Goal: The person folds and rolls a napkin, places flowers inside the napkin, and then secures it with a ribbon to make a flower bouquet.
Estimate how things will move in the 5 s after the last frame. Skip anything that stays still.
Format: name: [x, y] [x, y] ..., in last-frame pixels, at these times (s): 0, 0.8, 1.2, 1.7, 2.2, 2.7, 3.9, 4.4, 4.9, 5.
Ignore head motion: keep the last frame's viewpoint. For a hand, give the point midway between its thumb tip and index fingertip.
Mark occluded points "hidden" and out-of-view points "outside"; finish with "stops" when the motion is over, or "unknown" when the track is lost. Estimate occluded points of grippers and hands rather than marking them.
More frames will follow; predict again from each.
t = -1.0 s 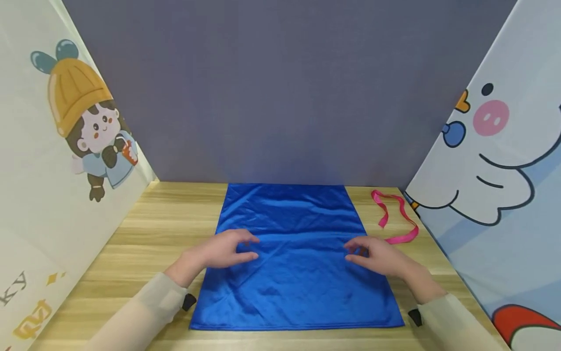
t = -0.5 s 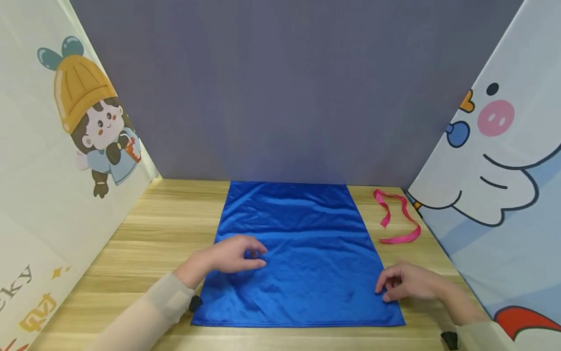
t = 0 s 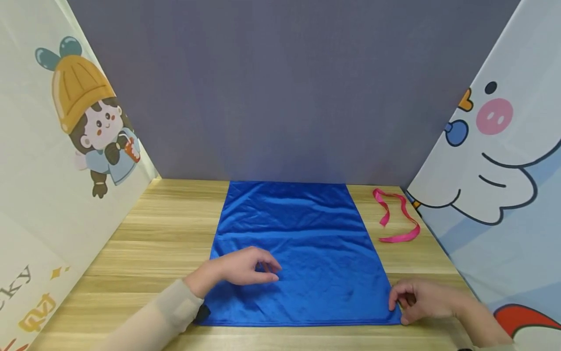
blue satin napkin: [294, 246] [292, 245] [290, 244] [290, 244] [288, 241] [286, 240] [277, 237] [272, 236] [268, 233] [266, 232]
left hand: [279, 279] [294, 287] [308, 293] [320, 296] [314, 284] [307, 274] [271, 270] [255, 265] [241, 250] [239, 248]
right hand: [403, 318] [376, 273] [366, 256] [362, 240] [355, 231] [350, 219] [319, 188] [299, 176] [282, 164] [279, 162]

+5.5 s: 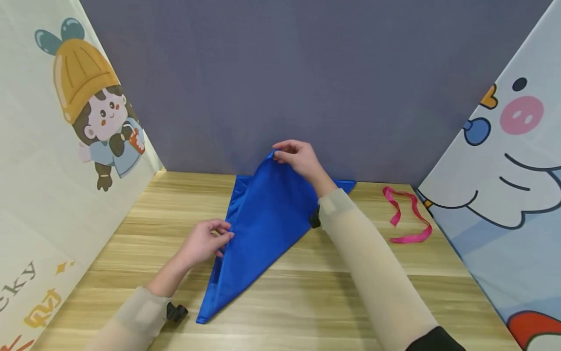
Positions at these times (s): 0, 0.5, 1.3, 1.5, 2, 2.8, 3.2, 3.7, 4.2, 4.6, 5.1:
left hand: [233, 235] [225, 238] [221, 239] [221, 239] [220, 239] [221, 237] [244, 246] [246, 247] [252, 251] unknown
right hand: [276, 151] [266, 166] [265, 190] [269, 207] [271, 212] unknown

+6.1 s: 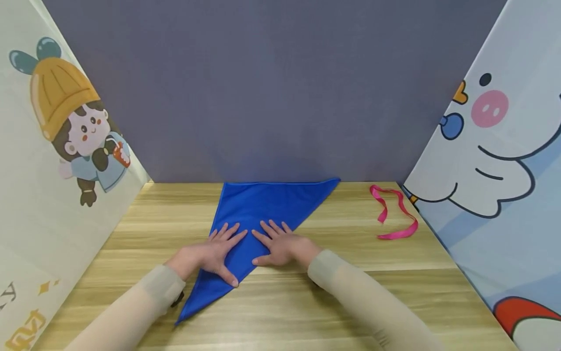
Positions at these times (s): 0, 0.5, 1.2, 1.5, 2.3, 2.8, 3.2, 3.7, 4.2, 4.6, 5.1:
right hand: [253, 248] [275, 231] [298, 214] [307, 209] [318, 202] [324, 202] [327, 202] [328, 201] [325, 195] [307, 220] [284, 257]

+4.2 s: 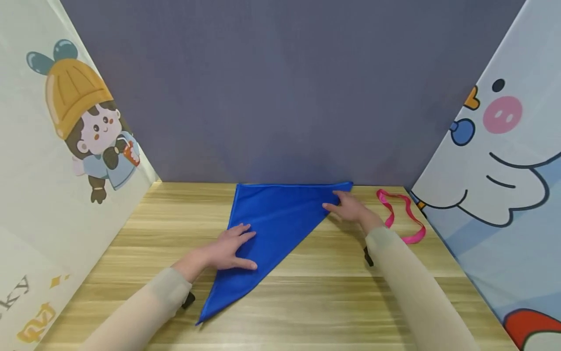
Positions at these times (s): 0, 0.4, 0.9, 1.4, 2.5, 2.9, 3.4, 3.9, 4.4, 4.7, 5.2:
left hand: [257, 250] [243, 246] [226, 261] [218, 277] [218, 278] [217, 283] [220, 281] [222, 274] [224, 279] [223, 281] [220, 296]
right hand: [331, 198] [312, 222] [289, 260] [249, 285] [231, 302] [235, 297] [235, 294] [238, 293] [237, 297] stops

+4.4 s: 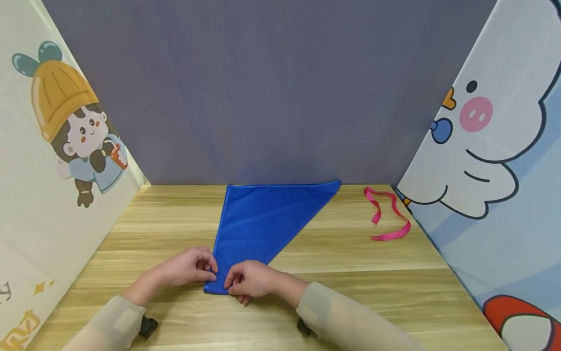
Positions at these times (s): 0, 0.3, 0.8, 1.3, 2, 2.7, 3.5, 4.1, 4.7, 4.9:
left hand: [215, 279] [215, 280] [212, 295] [211, 293] [214, 278] [219, 272] [217, 282] [219, 274] [221, 271] [223, 268]

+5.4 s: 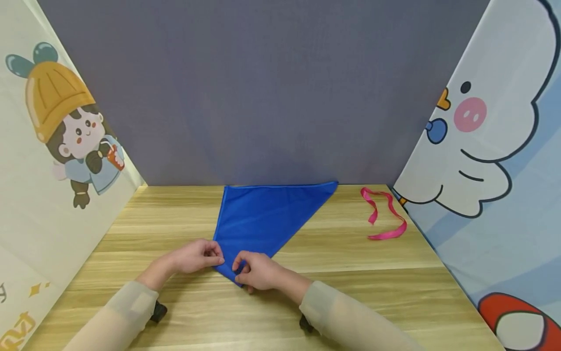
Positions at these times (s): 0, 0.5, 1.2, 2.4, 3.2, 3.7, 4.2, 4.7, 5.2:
left hand: [222, 264] [224, 263] [221, 270] [225, 263] [229, 258] [234, 256] [230, 264] [233, 273] [233, 280]
right hand: [236, 281] [236, 286] [234, 290] [239, 283] [246, 279] [246, 277] [242, 281] [246, 291] [251, 300]

